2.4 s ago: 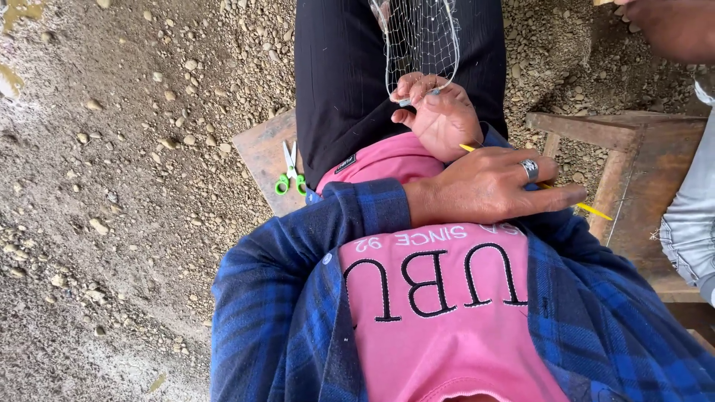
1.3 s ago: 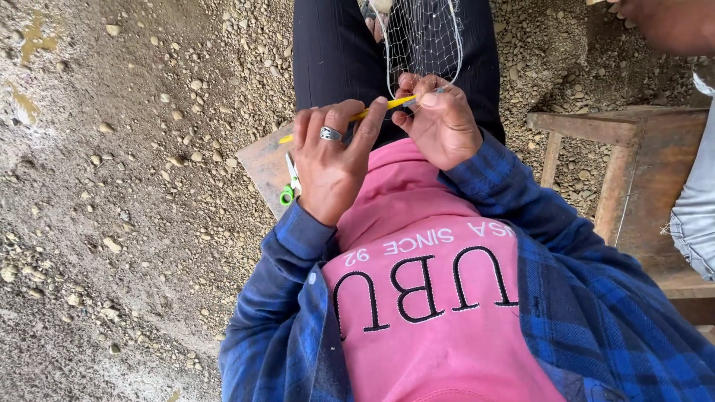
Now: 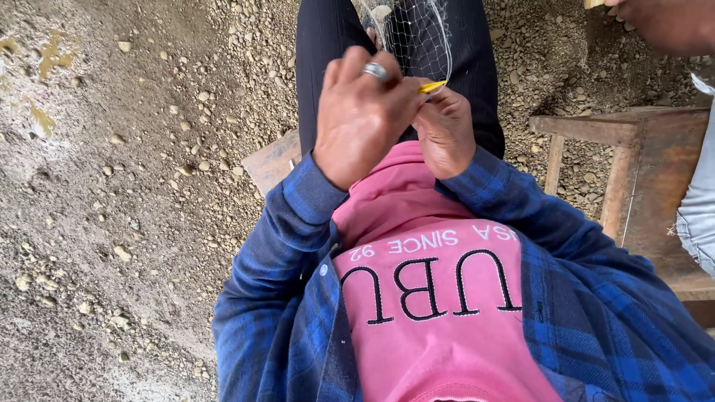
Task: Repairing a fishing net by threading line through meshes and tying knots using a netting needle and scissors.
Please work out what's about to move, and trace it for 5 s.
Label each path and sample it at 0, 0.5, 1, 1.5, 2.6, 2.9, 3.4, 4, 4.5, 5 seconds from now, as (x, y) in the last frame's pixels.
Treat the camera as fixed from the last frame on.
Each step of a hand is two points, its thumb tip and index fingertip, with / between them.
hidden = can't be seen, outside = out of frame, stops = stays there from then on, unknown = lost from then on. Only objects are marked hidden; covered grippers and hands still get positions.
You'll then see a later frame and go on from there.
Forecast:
yellow netting needle: (416, 90) (419, 59) (337, 103) (357, 131) (451, 198) (407, 120) (341, 70) (357, 84) (375, 97) (442, 155)
white mesh fishing net: (411, 38) (404, 25) (406, 51) (406, 55) (421, 42) (426, 39) (422, 43) (417, 43) stops
left hand: (420, 88)/(410, 94) (392, 74)/(410, 59) (385, 103)/(391, 99) (418, 138)/(424, 137) (442, 199)/(465, 191) (451, 148)/(469, 134) (383, 81)/(397, 77) (402, 101)/(411, 96) (410, 107)/(437, 101) (470, 194)/(472, 196)
right hand: (407, 104)/(413, 99) (411, 91)/(412, 85) (411, 97)/(411, 95) (406, 110)/(408, 109) (409, 111)/(413, 99) (432, 86)/(422, 93) (430, 88)/(422, 99) (429, 99)/(420, 106) (436, 104)/(428, 108) (417, 100)/(412, 107)

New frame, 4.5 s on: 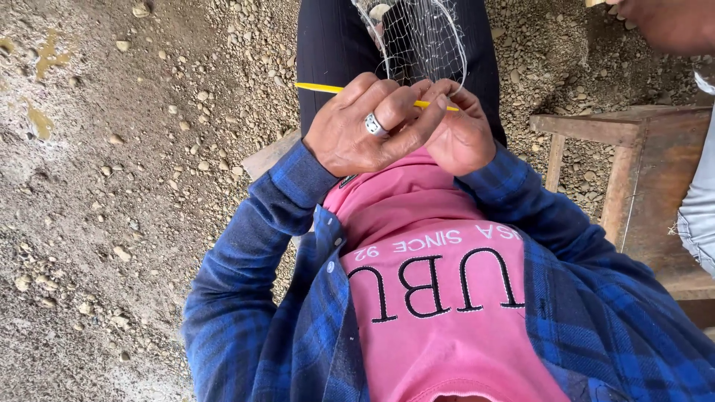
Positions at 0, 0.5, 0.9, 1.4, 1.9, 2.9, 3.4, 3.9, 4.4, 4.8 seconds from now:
yellow netting needle: (378, 97) (446, 156) (457, 194) (457, 169) (484, 145) (467, 120) (500, 105) (507, 95) (504, 104) (488, 101)
green-handled scissors: (292, 185) (292, 185) (292, 185) (292, 185) (292, 185) (292, 185) (298, 182) (289, 185) (301, 173) (352, 128)
white mesh fishing net: (420, 42) (416, 46) (410, 48) (428, 37) (434, 30) (429, 23) (454, 18) (475, 8) (458, 11) (454, 13)
left hand: (413, 107)/(442, 101) (474, 196)/(476, 197) (450, 194)/(457, 195) (451, 177)/(469, 165) (470, 180)/(480, 145) (298, 197)/(292, 186) (302, 197)/(293, 186) (300, 197)/(295, 186) (300, 196)/(300, 185) (301, 155)/(285, 135)
right hand: (439, 103)/(431, 107) (420, 100)/(414, 106) (408, 112)/(403, 115) (424, 88)/(423, 87) (448, 81)/(435, 73) (443, 98)/(440, 72) (486, 80)/(477, 65) (494, 71)/(486, 53) (486, 81)/(483, 54) (474, 58)/(465, 58)

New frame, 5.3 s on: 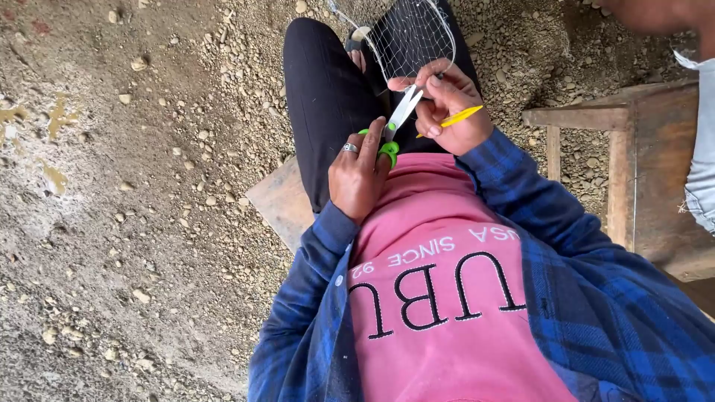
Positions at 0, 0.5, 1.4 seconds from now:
yellow netting needle: (450, 121) (444, 124) (472, 99)
green-handled scissors: (392, 126) (385, 123) (271, 187)
left hand: (378, 153)/(379, 120) (382, 148)/(379, 115) (288, 194)/(277, 186)
right hand: (431, 82)/(425, 83) (423, 88)/(417, 86) (457, 57)/(451, 62)

